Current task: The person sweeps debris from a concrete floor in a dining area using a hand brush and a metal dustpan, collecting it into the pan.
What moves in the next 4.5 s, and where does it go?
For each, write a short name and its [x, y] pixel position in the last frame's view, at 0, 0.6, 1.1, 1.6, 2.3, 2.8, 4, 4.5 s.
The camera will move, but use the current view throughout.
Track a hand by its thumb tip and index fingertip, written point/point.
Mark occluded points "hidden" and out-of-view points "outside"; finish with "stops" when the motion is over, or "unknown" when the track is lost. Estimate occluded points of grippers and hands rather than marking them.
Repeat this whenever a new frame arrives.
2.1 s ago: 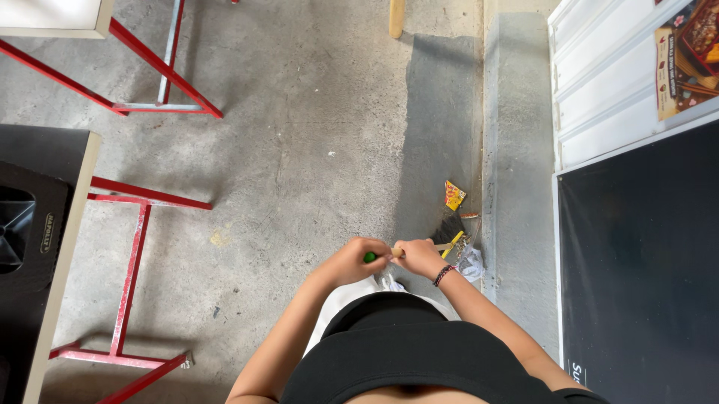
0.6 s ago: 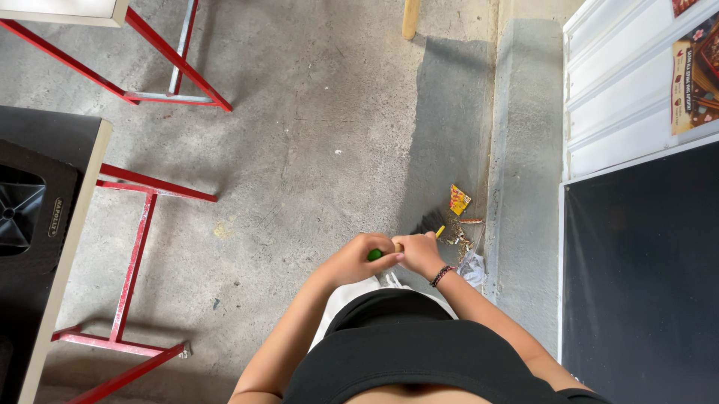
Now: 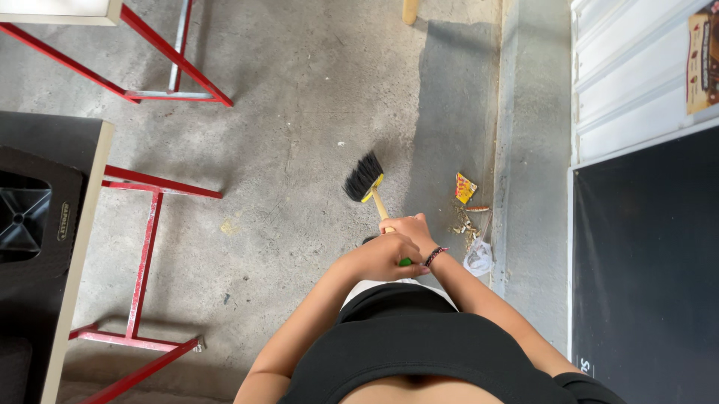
broom with black bristles, wooden handle and green cap: [374, 192] [417, 215] [384, 178] [450, 209] [472, 122] [516, 149] [525, 140] [545, 99]
yellow snack wrapper: [465, 189] [465, 189] [465, 189] [465, 189] [465, 189] [544, 150] [480, 224] [480, 224]
thin orange-brown wrapper strip: [477, 209] [477, 209] [477, 209] [477, 209] [477, 209] [555, 144] [488, 214] [488, 214]
left hand: [423, 275]/[409, 273] [416, 268]/[411, 269] [363, 256]/[335, 252] [402, 261]/[383, 258] [465, 171]/[453, 169] [516, 184]/[497, 181] [527, 188]/[508, 182] [552, 100]/[528, 106]
right hand: [386, 239]/[386, 239] [401, 248]/[401, 248] [353, 233]/[358, 234] [406, 251]/[406, 252] [423, 171]/[430, 172] [472, 182]/[474, 182] [489, 182]/[489, 178] [489, 128]/[491, 127]

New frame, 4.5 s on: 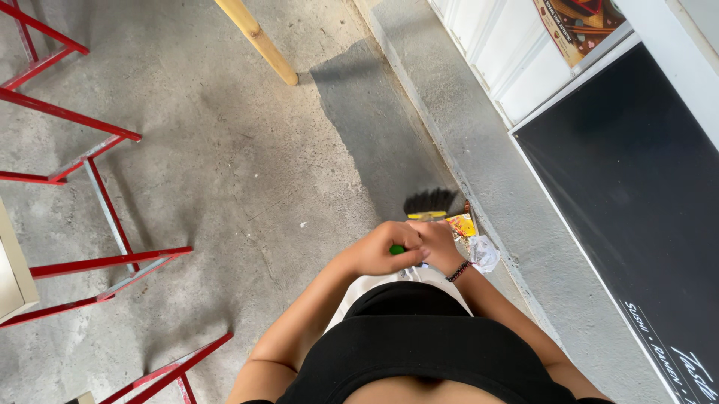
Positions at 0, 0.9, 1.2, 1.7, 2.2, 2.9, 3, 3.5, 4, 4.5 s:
broom with black bristles, wooden handle and green cap: [428, 213] [427, 213] [418, 204] [455, 229] [523, 360] outside [553, 398] outside outside outside
crumpled white plastic bag: [483, 252] [483, 252] [483, 252] [483, 252] [483, 252] [483, 252] [483, 252] [483, 252] [483, 252] [603, 383]
left hand: [426, 256]/[410, 264] [425, 262]/[421, 261] [402, 252]/[389, 251] [404, 252]/[381, 240] [495, 324]/[461, 298] outside/[498, 400] outside/[490, 393] outside outside outside
right hand: [400, 243]/[402, 235] [413, 239]/[412, 234] [395, 232]/[397, 224] [398, 241]/[404, 242] [452, 298]/[457, 302] [488, 369]/[495, 371] [482, 354]/[487, 358] [487, 362]/[491, 369] [460, 366]/[464, 368] [482, 367]/[487, 373]

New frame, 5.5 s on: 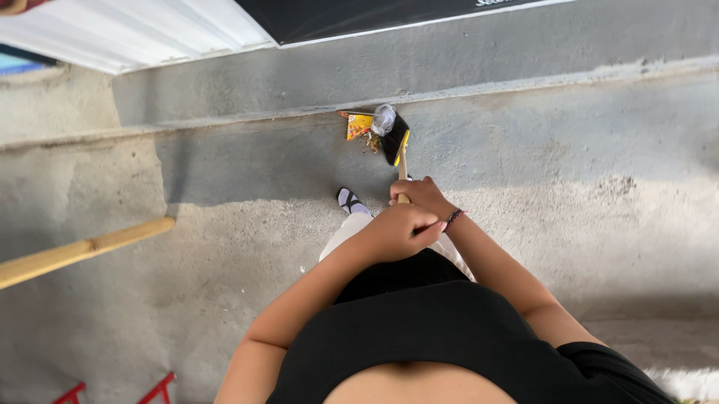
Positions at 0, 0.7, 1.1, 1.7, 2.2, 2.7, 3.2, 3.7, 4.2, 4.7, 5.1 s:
broom with black bristles, wooden handle and green cap: [402, 159] [339, 189] [274, 219] [223, 321] [192, 366] [150, 384] [140, 360] outside outside outside outside
left hand: [443, 231]/[424, 241] [320, 336]/[287, 345] [240, 396]/[231, 403] outside outside outside outside outside outside outside outside
right hand: [393, 204]/[400, 203] [329, 265]/[338, 256] [289, 281]/[301, 262] [273, 330]/[278, 309] [260, 335]/[258, 327] [224, 352]/[231, 344] [191, 326]/[196, 324] [157, 364]/[165, 360] outside/[133, 403] outside outside

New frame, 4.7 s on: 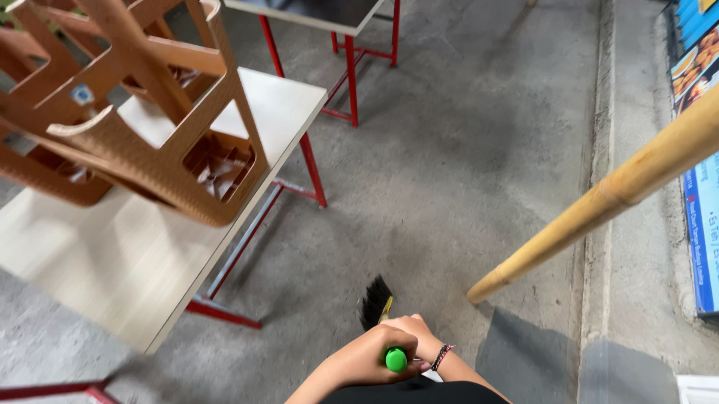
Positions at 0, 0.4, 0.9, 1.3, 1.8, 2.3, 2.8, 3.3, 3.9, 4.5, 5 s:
broom with black bristles, wooden handle and green cap: [383, 310] [405, 236] [388, 167] [357, 119] [373, 82] [381, 41] [360, 24] outside outside outside outside
left hand: [423, 372]/[400, 366] [463, 263]/[441, 261] [426, 160]/[413, 164] [397, 105]/[389, 110] [404, 46]/[392, 53] [421, 10]/[413, 20] outside outside outside outside outside
right hand: [383, 340]/[386, 340] [410, 271]/[411, 271] [394, 211]/[397, 211] [358, 144]/[367, 147] [383, 123]/[384, 125] [392, 74]/[391, 76] [378, 56]/[375, 60] [333, 22]/[330, 23] outside outside [219, 2]/[219, 5]

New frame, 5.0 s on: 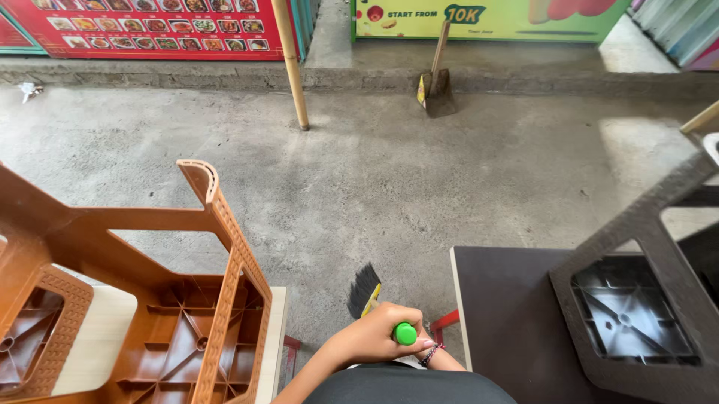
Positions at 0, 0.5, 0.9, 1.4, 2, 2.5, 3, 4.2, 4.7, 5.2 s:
broom with black bristles, wooden handle and green cap: [371, 301] [381, 202] [399, 139] [407, 103] [400, 54] [435, 39] [483, 24] outside outside outside
left hand: [427, 347]/[414, 338] [407, 232]/[392, 230] [430, 142]/[416, 140] [426, 101]/[415, 103] [410, 47]/[406, 50] [443, 24]/[439, 26] [493, 10]/[488, 12] outside outside outside
right hand: [381, 322]/[380, 319] [376, 239]/[375, 236] [394, 174]/[393, 173] [401, 139]/[402, 138] [393, 95]/[395, 94] [422, 76]/[424, 77] [470, 58]/[470, 59] [501, 15]/[499, 18] [535, 1]/[533, 2] outside

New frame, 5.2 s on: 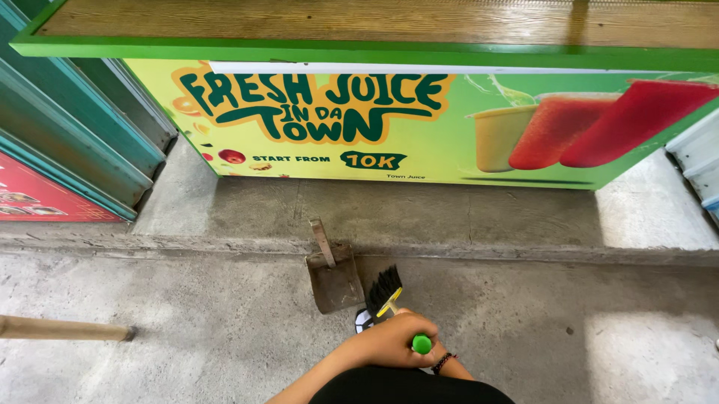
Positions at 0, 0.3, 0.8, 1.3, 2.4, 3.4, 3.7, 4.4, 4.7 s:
broom with black bristles, wooden handle and green cap: [391, 304] [374, 258] [379, 228] [373, 233] [377, 225] [371, 217] stops
left hand: [434, 361]/[419, 348] [415, 282]/[407, 276] [391, 218]/[393, 201] [341, 229]/[319, 212] [334, 234]/[318, 212] [328, 224]/[316, 208] [324, 216]/[311, 198] [323, 220]/[316, 204] [322, 219]/[318, 207]
right hand: [395, 333]/[395, 330] [377, 292]/[378, 291] [362, 251]/[367, 253] [368, 230]/[373, 233] [376, 232]/[381, 231] [375, 222]/[380, 222] stops

